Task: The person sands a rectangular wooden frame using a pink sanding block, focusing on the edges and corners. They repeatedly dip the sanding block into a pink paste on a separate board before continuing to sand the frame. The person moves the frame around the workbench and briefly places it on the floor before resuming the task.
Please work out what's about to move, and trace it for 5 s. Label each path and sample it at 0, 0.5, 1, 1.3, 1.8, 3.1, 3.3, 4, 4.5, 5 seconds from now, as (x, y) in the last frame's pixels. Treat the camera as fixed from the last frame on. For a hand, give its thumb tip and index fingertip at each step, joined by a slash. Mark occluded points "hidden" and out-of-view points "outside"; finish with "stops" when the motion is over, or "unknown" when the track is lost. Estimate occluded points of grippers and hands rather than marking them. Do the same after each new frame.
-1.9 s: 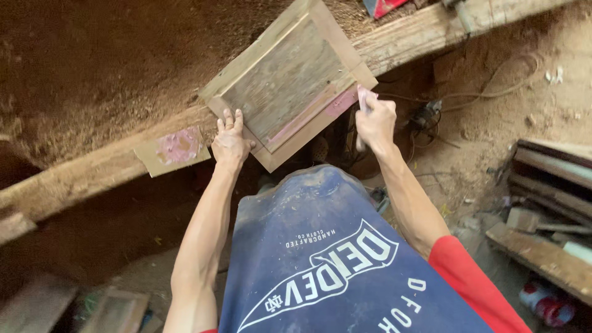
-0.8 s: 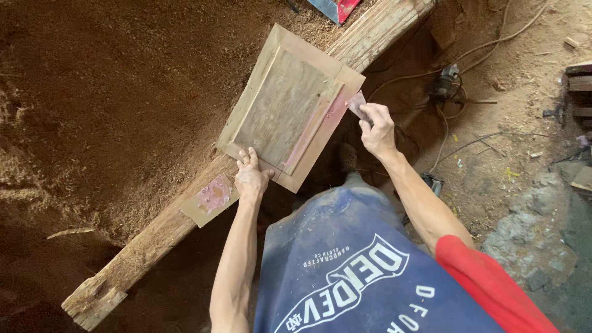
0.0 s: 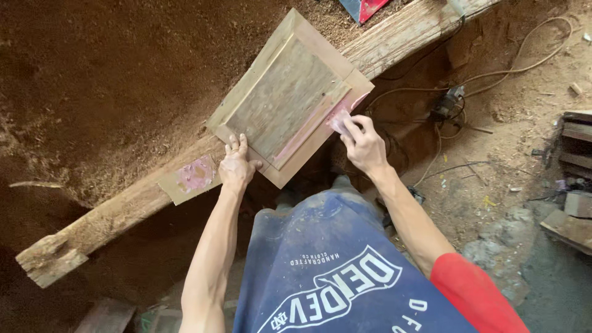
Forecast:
rectangular wooden panel: (290, 99) (286, 100) (283, 101) (282, 102) (284, 102) (289, 105) (289, 109) (280, 112) (276, 122) (276, 128)
putty knife with pink paste: (341, 123) (341, 132) (337, 127) (336, 121) (339, 120) (269, 185) (260, 182) (292, 193) (280, 180) (280, 177)
left hand: (261, 165)/(241, 134) (262, 166)/(243, 133) (261, 166)/(245, 134) (262, 166)/(245, 134) (263, 166)/(244, 132) (256, 155)/(248, 130) (258, 153)/(247, 129) (255, 161)/(222, 124) (258, 161)/(228, 122) (257, 159)/(228, 121)
right hand: (344, 137)/(345, 121) (340, 140)/(340, 132) (341, 138)/(340, 128) (337, 132)/(337, 117) (341, 130)/(341, 119) (279, 197)/(269, 186) (267, 194)/(260, 183) (287, 202)/(293, 193) (276, 188)/(280, 176) (273, 185)/(278, 176)

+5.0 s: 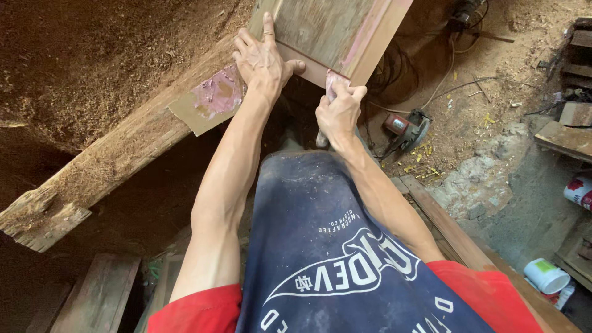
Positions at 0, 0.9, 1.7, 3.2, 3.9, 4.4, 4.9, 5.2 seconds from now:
rectangular wooden panel: (330, 19) (335, 8) outside outside outside outside outside outside
putty knife with pink paste: (335, 89) (337, 99) (367, 75) outside (373, 14) (375, 58) (356, 69) (358, 78)
right hand: (326, 100)/(331, 87) (337, 111)/(335, 97) (375, 85)/(361, 71) outside (377, 25)/(369, 19) (384, 64)/(375, 54) (361, 82)/(355, 74) (370, 88)/(359, 79)

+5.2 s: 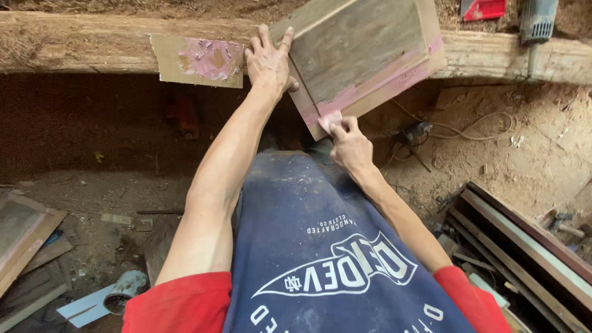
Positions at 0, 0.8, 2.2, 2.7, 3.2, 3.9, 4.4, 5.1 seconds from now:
rectangular wooden panel: (359, 48) (357, 50) (351, 48) (373, 13) (438, 25) (446, 38) (347, 73) (348, 56)
putty knife with pink paste: (332, 124) (416, 85) (439, 45) (483, 2) outside (436, 54) (463, 85) (400, 124)
left hand: (293, 91)/(290, 25) (294, 90)/(287, 26) (293, 91)/(288, 94) (290, 57)/(282, 48) (315, 27)/(314, 24) (406, 7)/(397, 39) (266, 63)/(257, 80) (295, 46)/(268, 42)
right hand: (337, 136)/(332, 125) (418, 101)/(419, 90) (422, 20)/(432, 16) outside/(463, 4) (561, 51)/(561, 54) (436, 73)/(446, 77) (444, 86)/(438, 98) (395, 138)/(406, 117)

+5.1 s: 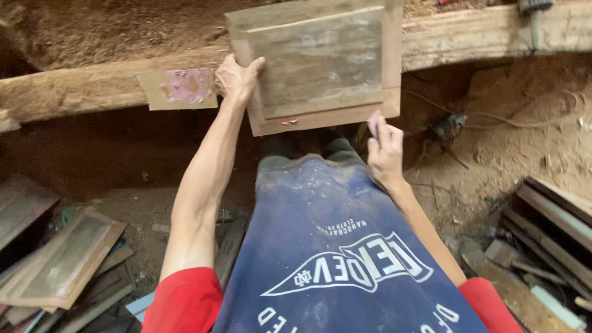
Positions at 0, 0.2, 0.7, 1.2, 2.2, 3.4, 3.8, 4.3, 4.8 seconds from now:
rectangular wooden panel: (319, 63) (319, 64) (316, 72) (314, 73) (317, 67) (311, 59) (284, 69) (276, 65) (276, 65)
putty knife with pink paste: (376, 126) (359, 128) (344, 126) (358, 134) (293, 134) (287, 122) (257, 93) (163, 88) (180, 78)
left hand: (262, 62)/(239, 63) (264, 70)/(235, 52) (272, 87)/(260, 25) (274, 88)/(262, 28) (277, 84)/(261, 35) (274, 83)/(261, 51) (251, 80)/(244, 72) (181, 97)/(181, 104) (183, 93)/(184, 101)
right hand: (373, 141)/(380, 118) (355, 137)/(367, 121) (337, 138)/(352, 122) (348, 140)/(361, 126) (290, 145)/(291, 129) (285, 134)/(290, 120) (259, 108)/(258, 90) (174, 85)/(162, 87) (193, 80)/(192, 79)

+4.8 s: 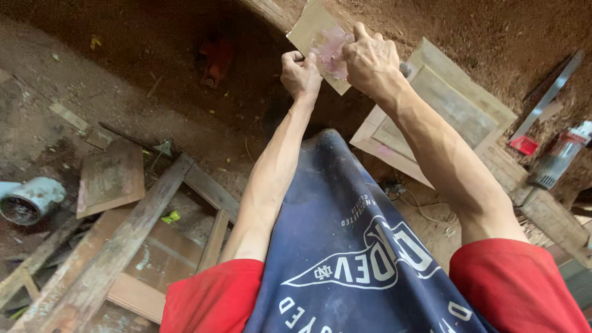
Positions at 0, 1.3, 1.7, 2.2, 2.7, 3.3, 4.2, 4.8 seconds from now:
rectangular wooden panel: (435, 114) (437, 145) (438, 143) (440, 141) (441, 139) (434, 141) (442, 138) (452, 136)
putty knife with pink paste: (346, 51) (379, 162) (386, 159) (377, 155) (398, 169) (395, 166) (378, 166) (429, 192)
left hand: (312, 52)/(301, 55) (381, 116)/(413, 74) (383, 117)/(414, 74) (382, 118)/(412, 76) (383, 119)/(413, 76) (382, 119)/(412, 75) (383, 119)/(414, 77) (388, 120)/(416, 77)
right hand: (360, 66)/(353, 60) (367, 172)/(380, 164) (375, 167)/(388, 160) (376, 171)/(380, 151) (393, 183)/(403, 170) (386, 171)/(398, 165) (369, 174)/(379, 165) (417, 193)/(438, 195)

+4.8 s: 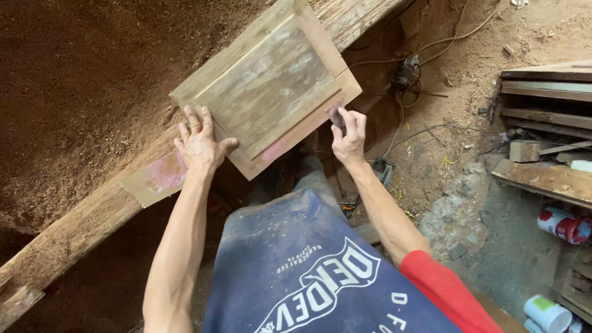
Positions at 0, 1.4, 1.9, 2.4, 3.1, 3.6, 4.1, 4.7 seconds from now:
putty knife with pink paste: (337, 116) (351, 82) (355, 78) (351, 77) (330, 88) (336, 87) (353, 68) (348, 72)
right hand: (336, 126)/(341, 109) (357, 98)/(349, 80) (360, 90)/(354, 83) (355, 89)/(348, 82) (337, 103)/(325, 97) (342, 97)/(336, 94) (359, 83)/(355, 75) (376, 72)/(349, 71)

